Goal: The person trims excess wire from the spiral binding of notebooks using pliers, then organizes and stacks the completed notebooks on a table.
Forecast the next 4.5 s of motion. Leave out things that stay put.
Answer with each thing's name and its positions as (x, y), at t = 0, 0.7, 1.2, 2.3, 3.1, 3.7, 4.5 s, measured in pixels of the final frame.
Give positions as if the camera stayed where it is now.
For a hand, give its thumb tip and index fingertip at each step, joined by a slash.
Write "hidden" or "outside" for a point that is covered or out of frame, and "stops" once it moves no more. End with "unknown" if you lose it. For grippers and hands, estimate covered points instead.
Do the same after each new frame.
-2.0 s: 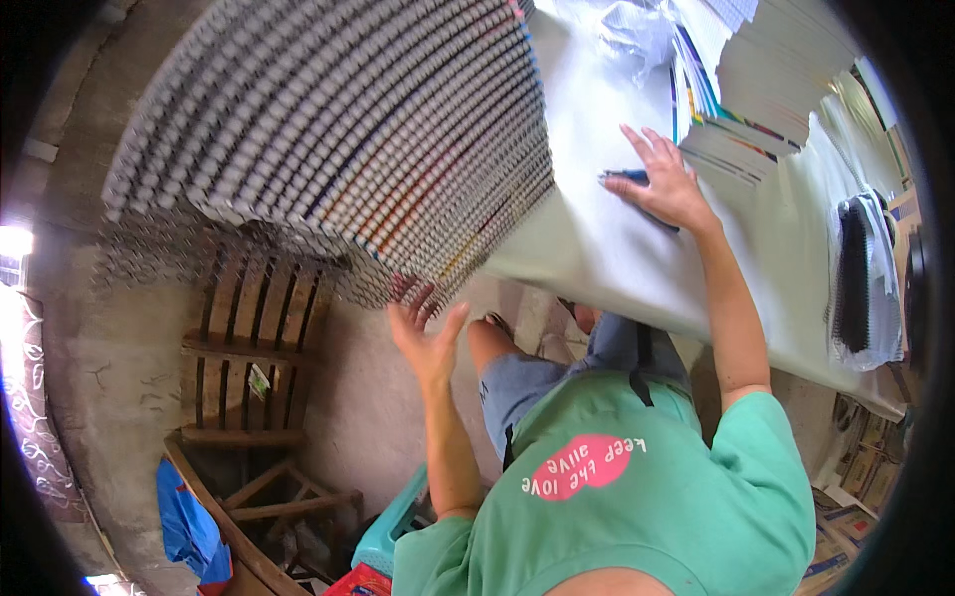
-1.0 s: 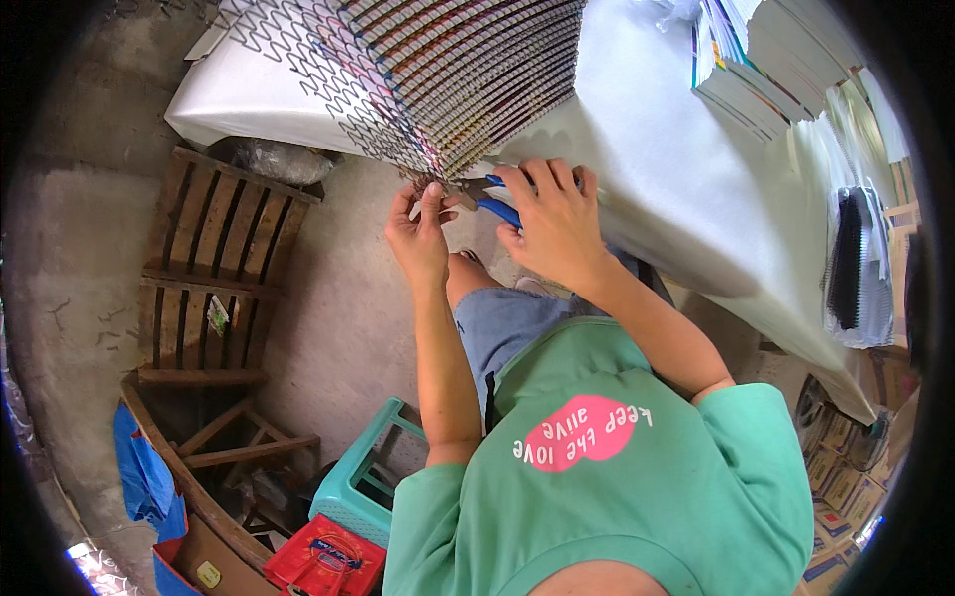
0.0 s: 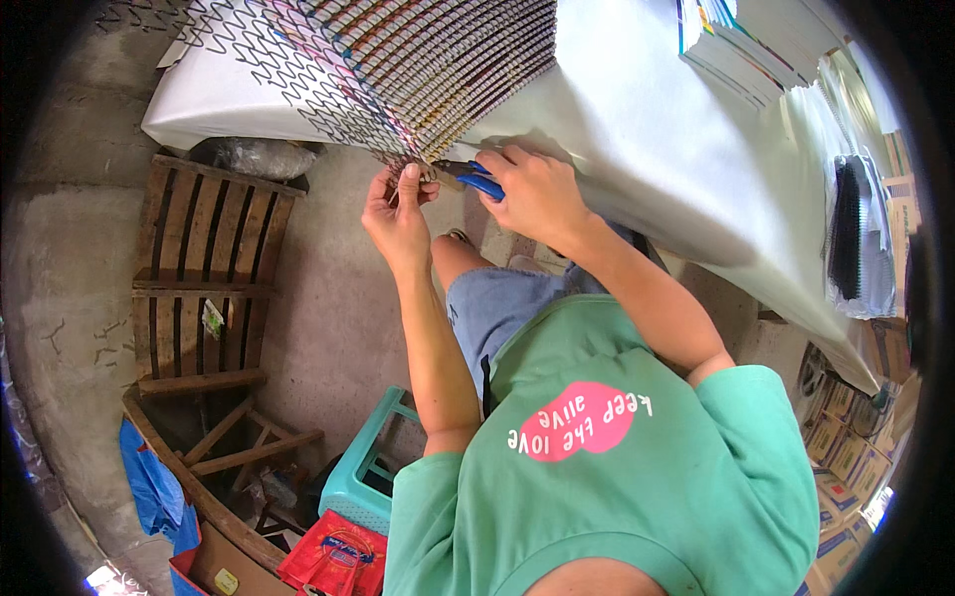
blue-handled cutting pliers: (472, 176) (476, 174) (474, 175) (464, 171) (457, 163) (468, 153) (467, 150)
bunch of black spiral wire offcuts: hidden (423, 194) (422, 196) (422, 200) (405, 204) (396, 184) (392, 185)
left hand: (409, 164)/(412, 164) (410, 168)/(420, 170) (410, 169)/(418, 169) (409, 171)/(417, 174) (363, 171)/(393, 150) (393, 154)/(404, 155) (393, 156)/(400, 155)
right hand: (489, 195)/(487, 163) (487, 197)/(485, 153) (484, 197)/(486, 158) (470, 189)/(475, 156) (468, 183)/(470, 147) (479, 170)/(476, 130) (477, 172)/(473, 125)

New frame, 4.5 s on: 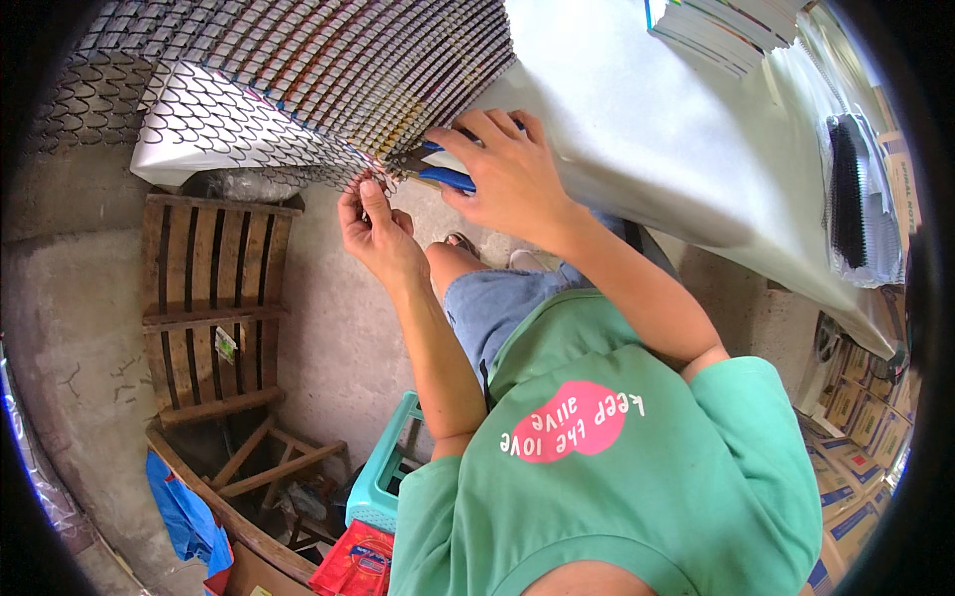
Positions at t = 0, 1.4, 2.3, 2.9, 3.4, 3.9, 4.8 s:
blue-handled cutting pliers: (434, 164) (421, 159) (424, 153) (413, 158) (415, 143) (414, 150) (425, 136)
bunch of black spiral wire offcuts: (367, 209) (368, 207) (352, 206) (352, 204) (366, 208) (335, 192) (329, 196)
left hand: (363, 180)/(372, 176) (344, 177)/(358, 165) (350, 174)/(354, 163) (341, 173)/(355, 167) (313, 186)/(333, 158) (335, 155)/(347, 154) (339, 160)/(336, 156)
right hand: (449, 184)/(437, 137) (442, 178)/(426, 136) (446, 167)/(428, 123) (436, 172)/(419, 134) (437, 162)/(419, 116) (446, 172)/(422, 128) (446, 156)/(428, 108)

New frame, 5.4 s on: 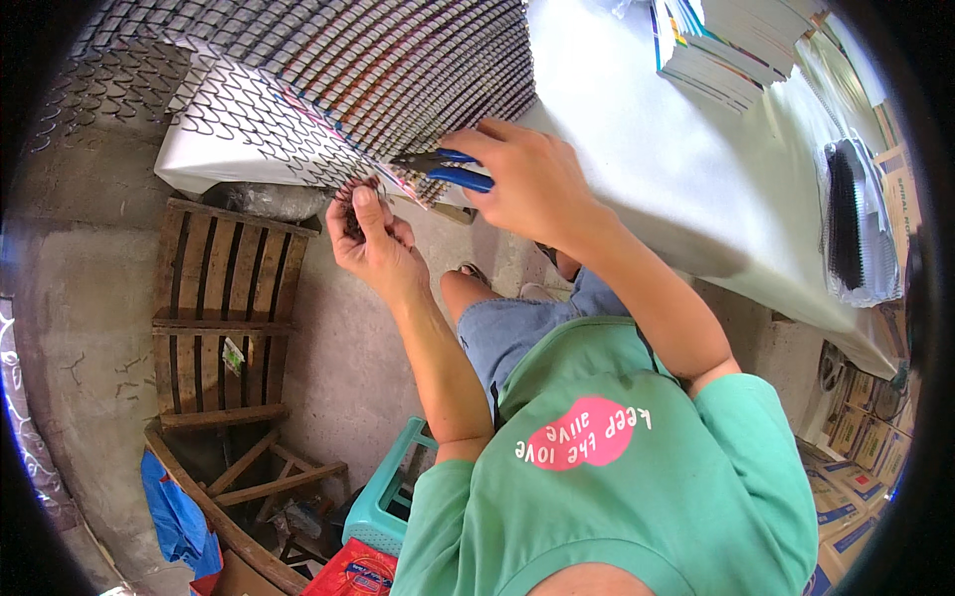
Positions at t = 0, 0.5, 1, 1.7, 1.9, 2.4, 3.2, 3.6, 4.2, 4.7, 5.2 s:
blue-handled cutting pliers: (445, 165) (435, 171) (432, 158) (431, 151) (425, 158) (430, 138) (438, 138) (418, 136) (424, 127) (427, 110) (417, 112)
bunch of black spiral wire offcuts: (355, 218) (355, 218) (347, 218) (341, 213) (339, 212) (340, 216) (327, 213) (331, 204) (319, 196) (322, 199) (322, 187)
left hand: (362, 188)/(360, 180) (365, 184)/(363, 182) (359, 182)/(351, 174) (354, 172)/(345, 166) (352, 173)/(347, 172) (354, 171)/(341, 162) (334, 174)/(313, 157) (338, 169)/(336, 153) (319, 159)/(301, 140) (307, 171)/(304, 149) (317, 150)/(323, 136)
right hand: (473, 191)/(452, 145) (445, 191)/(438, 152) (460, 172)/(432, 126) (445, 176)/(432, 126) (436, 180)/(429, 137) (458, 158)/(433, 107) (459, 164)/(436, 106) (435, 168)/(415, 111) (452, 147)/(424, 94) (456, 133)/(425, 75) (445, 139)/(418, 77)

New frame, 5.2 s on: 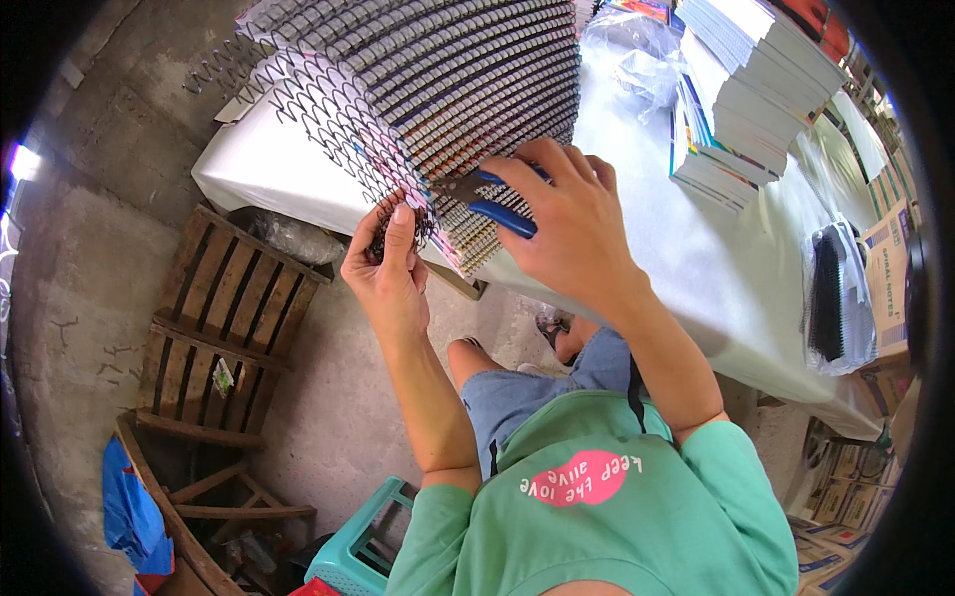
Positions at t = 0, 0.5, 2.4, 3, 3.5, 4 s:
blue-handled cutting pliers: (485, 195) (481, 201) (470, 183) (481, 167) (469, 172) (480, 158)
bunch of black spiral wire offcuts: (391, 238) (386, 232) (384, 216) stops
left hand: (396, 206)/(398, 194) (398, 198)/(394, 189) (392, 188)/(387, 178) (388, 186)/(376, 169) (382, 179)/(383, 169) (400, 182)/(371, 159)
right hand: (501, 221)/(493, 167) (496, 233)/(494, 188) (489, 205)/(478, 155) (493, 195)/(492, 140) (486, 198)/(483, 149) (496, 188)/(491, 134)

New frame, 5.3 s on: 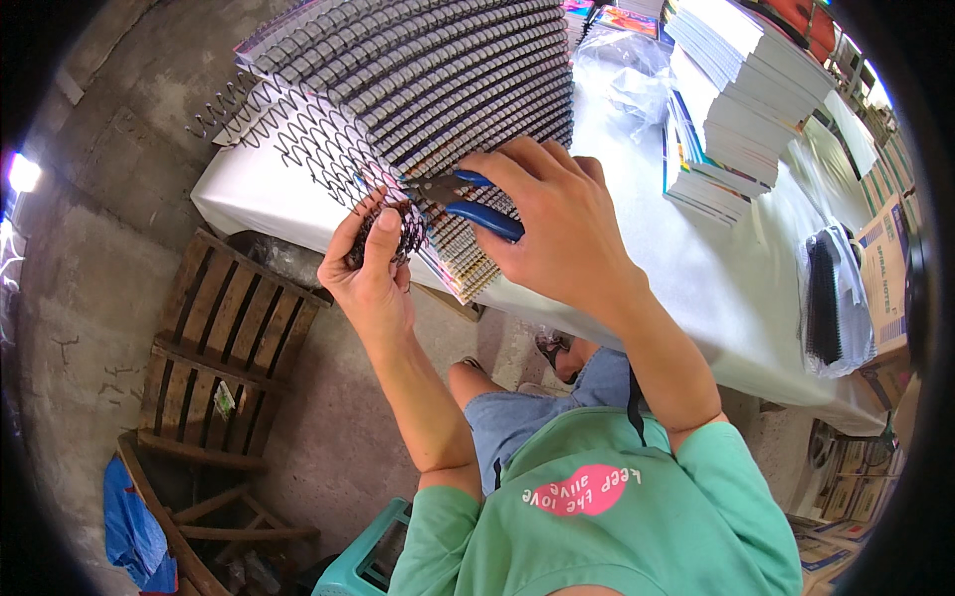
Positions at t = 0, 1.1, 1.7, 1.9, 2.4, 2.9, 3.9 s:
blue-handled cutting pliers: (466, 197) (457, 194) (458, 175) (448, 182) (579, 199) (736, 336) (685, 265)
bunch of black spiral wire offcuts: (380, 238) (377, 234) (371, 232) (370, 230) (441, 310) (600, 91) hidden
left hand: (384, 206)/(376, 192) (371, 205)/(367, 189) (368, 200)/(348, 180) (359, 199)/(352, 184) (433, 289)/(412, 228) (571, 70)/(576, 75) (357, 274)/(270, 254)
right hand: (483, 223)/(478, 172) (472, 218)/(472, 173) (475, 202)/(470, 148) (463, 209)/(465, 162) (589, 224)/(596, 170) (729, 348)/(747, 323) (679, 285)/(688, 242)

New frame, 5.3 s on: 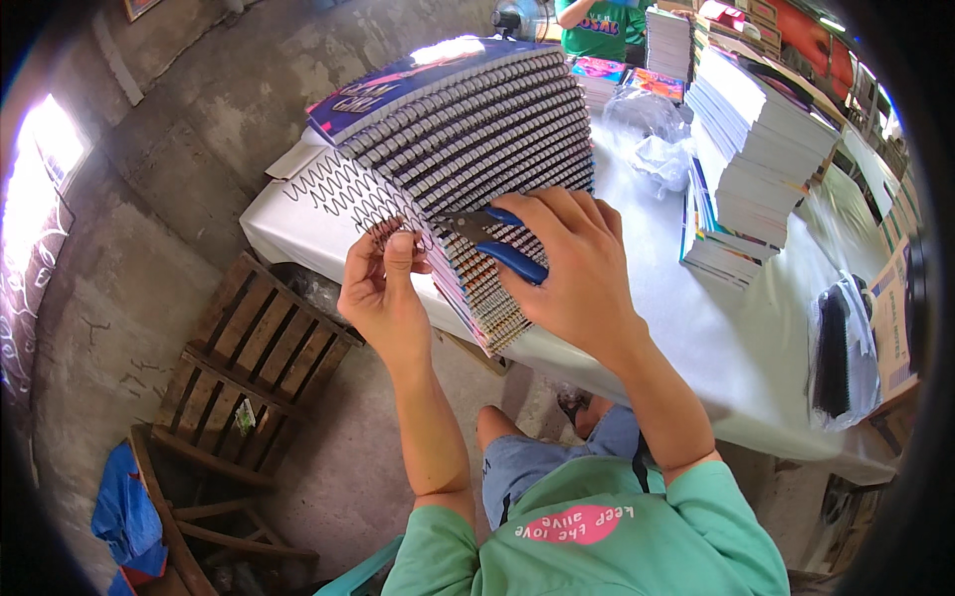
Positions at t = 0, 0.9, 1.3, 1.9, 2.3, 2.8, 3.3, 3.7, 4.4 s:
blue-handled cutting pliers: (495, 237) (489, 223) (479, 222) (485, 228) (470, 213) (479, 212) (469, 196) (459, 198) (453, 184)
bunch of black spiral wire offcuts: hidden (399, 297) (359, 264) (364, 261) (365, 263) (368, 275) (370, 277) (341, 257) (356, 256)
left hand: (393, 230)/(396, 224) (391, 280)/(392, 287) (350, 227)/(371, 208) (371, 209)/(381, 204) (371, 210)/(381, 202) (327, 256)/(359, 242) (327, 220)/(360, 205) (340, 195)/(375, 201) (316, 205)/(348, 190)
right hand: (509, 261)/(505, 210) (508, 248)/(504, 192) (508, 245)/(494, 192) (509, 254)/(499, 209) (505, 236)/(490, 185) (492, 237)/(492, 202) (494, 219)/(485, 164) (486, 224)/(481, 178) (478, 212)/(471, 151)

